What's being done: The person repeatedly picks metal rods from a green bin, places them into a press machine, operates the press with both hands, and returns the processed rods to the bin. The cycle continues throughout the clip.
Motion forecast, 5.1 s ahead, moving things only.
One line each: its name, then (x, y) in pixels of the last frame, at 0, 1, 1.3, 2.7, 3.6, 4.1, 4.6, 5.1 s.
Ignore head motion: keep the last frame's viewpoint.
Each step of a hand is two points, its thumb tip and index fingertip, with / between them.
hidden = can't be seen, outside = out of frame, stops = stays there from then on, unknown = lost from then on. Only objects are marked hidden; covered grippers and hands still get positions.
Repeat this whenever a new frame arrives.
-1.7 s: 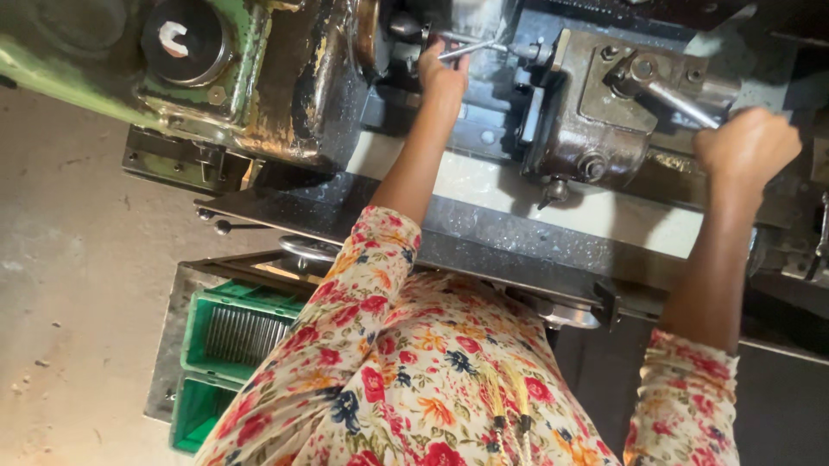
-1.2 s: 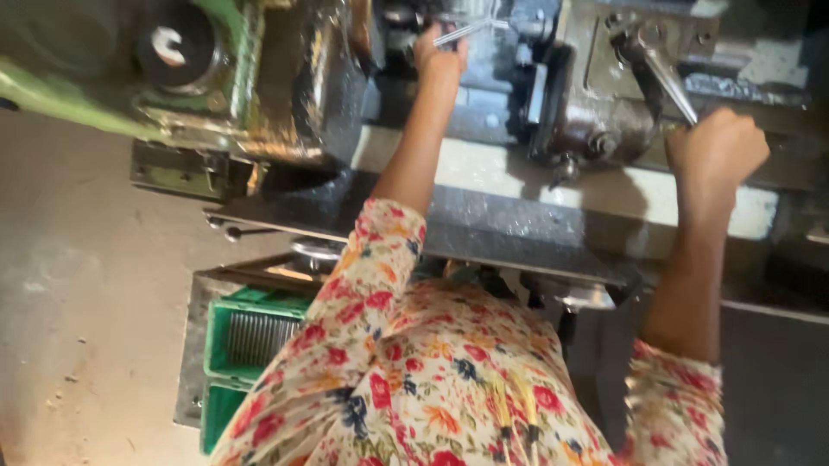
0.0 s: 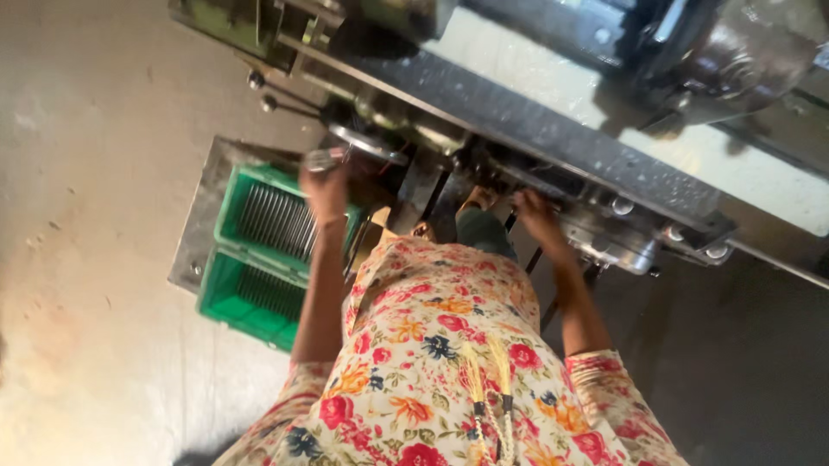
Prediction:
steel rod: (324, 159) (383, 226) (373, 224) hidden hidden hidden hidden hidden
steel rod: hidden hidden hidden hidden (278, 285) (415, 205) (405, 214) (403, 212)
metal clamp collar: (320, 160) (383, 225) (372, 223) (512, 251) (481, 253) (420, 198) (409, 213) (403, 221)
small dark hex key: hidden (416, 214) hidden hidden hidden hidden (425, 216) (432, 236)
left hand: (339, 149)/(334, 150) (399, 214)/(390, 216) (382, 210)/(381, 217) unknown
right hand: (521, 188)/(510, 199) (423, 211)/(421, 227) (411, 203)/(412, 219) (518, 250)/(524, 249) (487, 248)/(498, 244) (432, 209)/(437, 207) (430, 221)/(427, 216) (434, 228)/(431, 244)

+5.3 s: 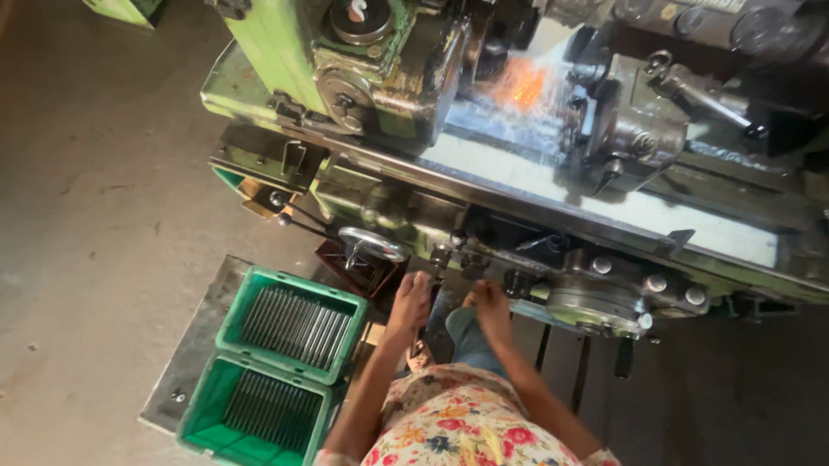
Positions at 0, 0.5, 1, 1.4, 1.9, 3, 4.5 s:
steel rod: (421, 283) (417, 318) (430, 334) (454, 298) (466, 272) (443, 266) (552, 83)
metal clamp collar: (423, 291) (418, 300) (434, 299) (455, 294) (466, 263) (445, 262) hidden
small dark hex key: (454, 304) (455, 304) (457, 303) (487, 302) (498, 267) (473, 277) hidden
left hand: (426, 279)/(424, 281) (429, 297)/(431, 306) (452, 297)/(450, 308) (476, 292)/(473, 314) (483, 268)/(486, 271) (463, 267)/(455, 292) (545, 32)/(541, 36)
right hand: (475, 281)/(469, 285) (452, 313)/(445, 312) (460, 306)/(463, 300) (482, 295)/(496, 294) (486, 277)/(522, 257) (472, 289)/(483, 275) (743, 131)/(756, 133)

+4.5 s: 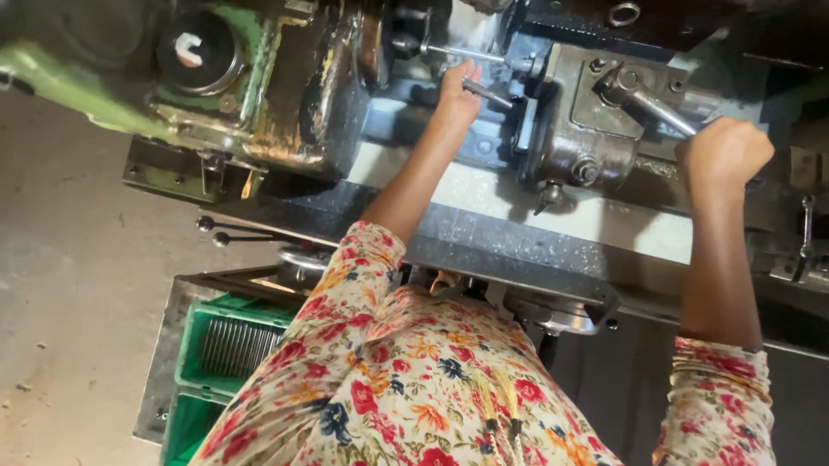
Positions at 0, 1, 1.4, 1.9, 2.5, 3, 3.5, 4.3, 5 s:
steel lever with black knob: (665, 114) (660, 124) (661, 124) (661, 121) (666, 122) (659, 129) (661, 133) (661, 140) (661, 140)
steel rod: (464, 53) (472, 101) (471, 99) (465, 98) (461, 74) (453, 72) (376, 132) (234, 241) (340, 286)
steel rod: (484, 93) (465, 87) (468, 84) (464, 83) (457, 63) hidden hidden (470, 64) (470, 64)
metal clamp collar: hidden (430, 98) (434, 87) (439, 71) (428, 55) hidden hidden hidden (403, 73)
metal clamp collar: (425, 39) (426, 80) (426, 93) (423, 91) hidden hidden hidden (233, 240) (337, 288)
left hand: (469, 34)/(468, 32) (457, 56)/(452, 51) (445, 49)/(448, 49) (447, 50)/(445, 49) (431, 31)/(437, 30) (434, 38)/(440, 44) unknown
right hand: (699, 141)/(712, 143) (697, 153)/(705, 149) (700, 153)/(713, 150) (699, 145)/(712, 143) (700, 149)/(713, 144) (689, 161)/(711, 162) (696, 157)/(715, 150) (511, 267)/(522, 245) (384, 272)/(378, 279)

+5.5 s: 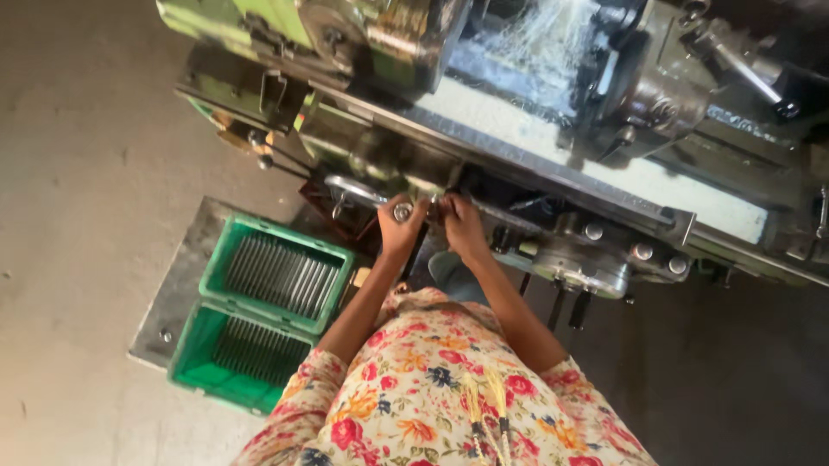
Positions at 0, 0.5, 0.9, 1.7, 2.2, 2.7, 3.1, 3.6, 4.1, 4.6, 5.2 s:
steel rod: (402, 211) (394, 227) (389, 239) hidden hidden hidden hidden hidden hidden hidden hidden
steel rod: hidden hidden hidden hidden hidden hidden (416, 234) (410, 263) (385, 237) (398, 267) (393, 290)
metal clamp collar: (402, 210) (417, 216) (429, 220) (499, 264) (493, 261) (437, 254) (419, 231) (402, 233) (385, 235) (399, 263) (404, 265)
left hand: (424, 200)/(413, 210) (380, 191)/(385, 192) (392, 235)/(393, 247) unknown
right hand: (444, 204)/(437, 210) (393, 215)/(408, 212) (449, 225)/(454, 222) (511, 260)/(513, 258) (503, 255)/(507, 253) (448, 246)/(457, 245) (432, 239)/(438, 235) (440, 260)/(434, 274) (460, 239)/(458, 246) (434, 274)/(429, 266) (437, 276)/(432, 269)

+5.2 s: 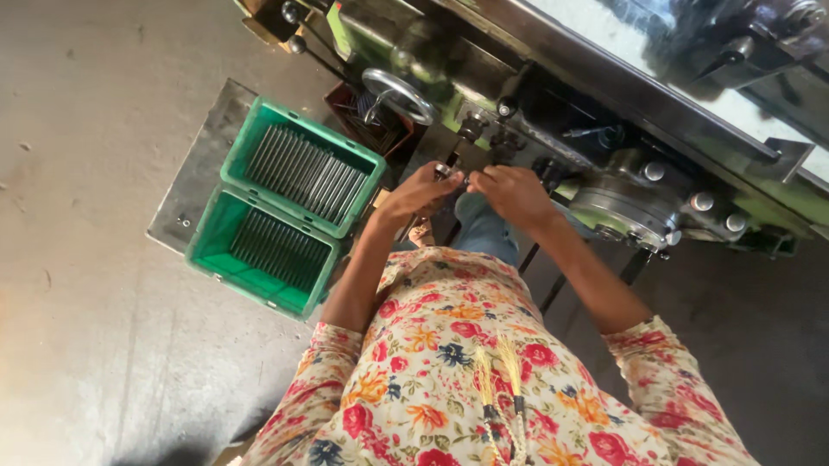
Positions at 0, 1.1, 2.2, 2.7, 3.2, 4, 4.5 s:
steel rod: (427, 197) (428, 150) (267, 239) hidden hidden hidden hidden
metal clamp collar: (443, 171) (426, 129) hidden hidden hidden hidden hidden
left hand: (459, 173)/(446, 185) (443, 129)/(442, 145) (279, 229)/(274, 231) (365, 67)/(367, 61) outside outside outside
right hand: (478, 187)/(475, 178) (451, 122)/(478, 141) (678, 179)/(659, 184) unknown

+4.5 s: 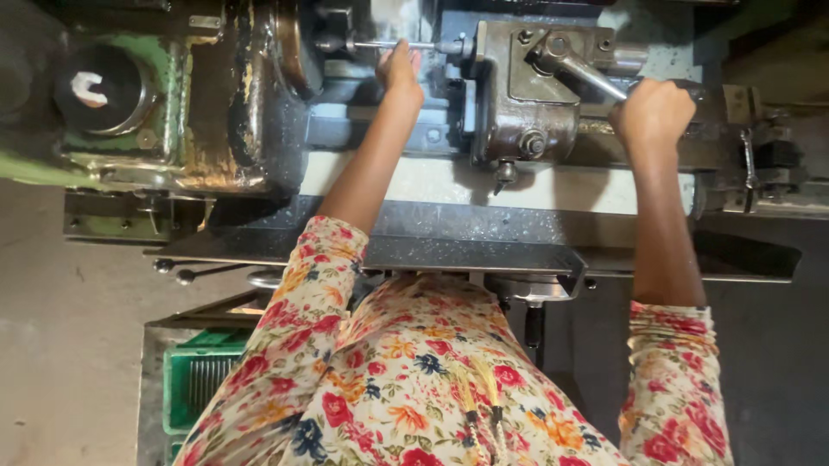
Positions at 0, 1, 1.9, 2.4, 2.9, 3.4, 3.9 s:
steel lever with black knob: (598, 80) (590, 76) (604, 82) (595, 109) hidden hidden hidden
steel rod: (396, 45) (393, 42) (395, 82) (375, 133) (338, 256) (298, 344) (259, 360)
metal clamp collar: (351, 43) (351, 43) (356, 57) (375, 130) (333, 259) (292, 351) hidden
small dark hex key: hidden hidden hidden (456, 182) (377, 265) (331, 334) hidden
left hand: (402, 19)/(401, 24) (391, 25)/(386, 26) (404, 43)/(403, 39) (388, 152)/(381, 110) (366, 266)/(359, 254) (322, 338)/(302, 337) (254, 343)/(278, 344)
right hand: (629, 109)/(642, 106) (621, 99)/(631, 99) (627, 96)/(658, 83) (472, 186)/(459, 183) (397, 259)/(380, 266) (341, 321)/(334, 336) (278, 366)/(292, 357)

